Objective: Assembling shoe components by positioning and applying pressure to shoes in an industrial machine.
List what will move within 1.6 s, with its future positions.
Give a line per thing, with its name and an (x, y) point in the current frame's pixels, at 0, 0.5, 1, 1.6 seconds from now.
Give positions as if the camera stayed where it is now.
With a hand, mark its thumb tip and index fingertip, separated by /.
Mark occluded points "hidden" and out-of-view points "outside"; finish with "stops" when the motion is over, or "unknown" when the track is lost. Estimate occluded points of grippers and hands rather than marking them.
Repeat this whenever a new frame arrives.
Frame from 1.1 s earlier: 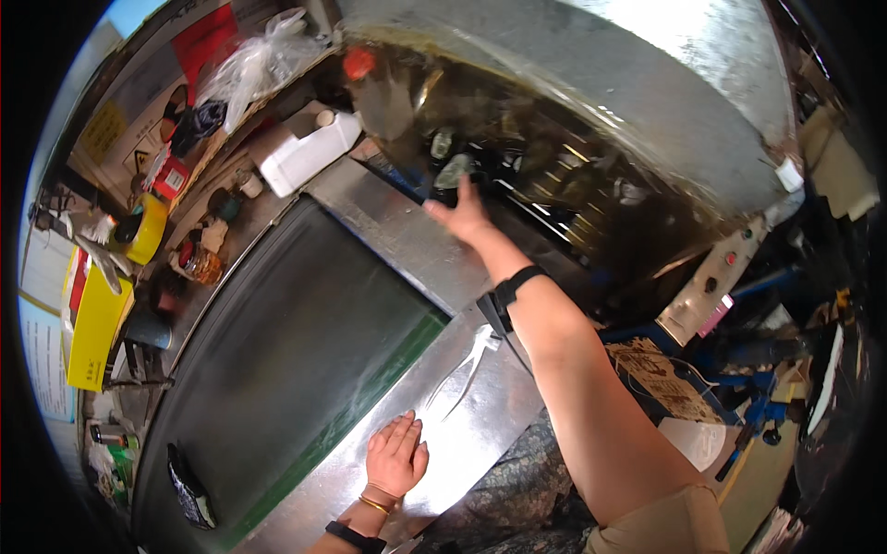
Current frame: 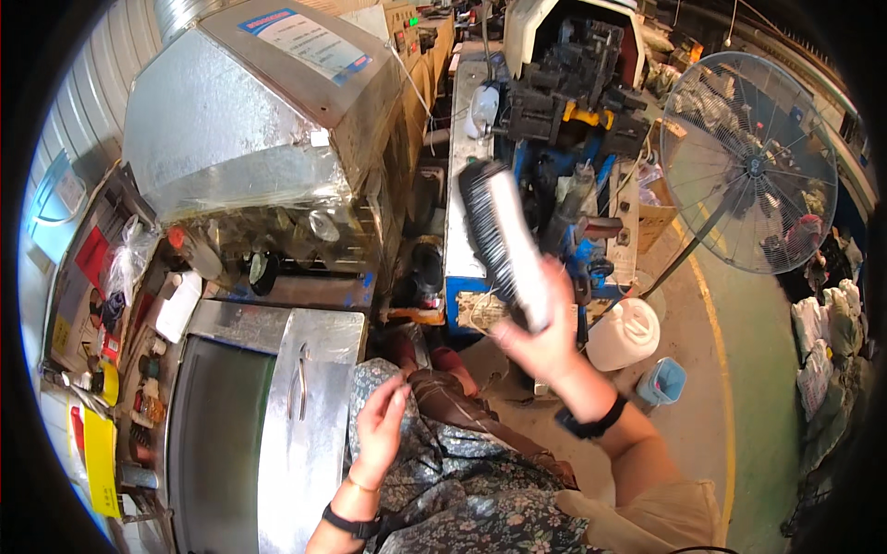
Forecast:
black patterned shoe on a last: (504, 244) (417, 496) outside hidden
black shoe on a greenish last: (262, 270) (262, 270) (331, 259) outside
left hand: (390, 397)/(394, 379) (383, 490)/(359, 456) (269, 545)/(253, 548) outside
right hand: (500, 332)/(535, 268) (402, 461)/(391, 457) (302, 294)/(310, 278) (511, 380)/(509, 375)

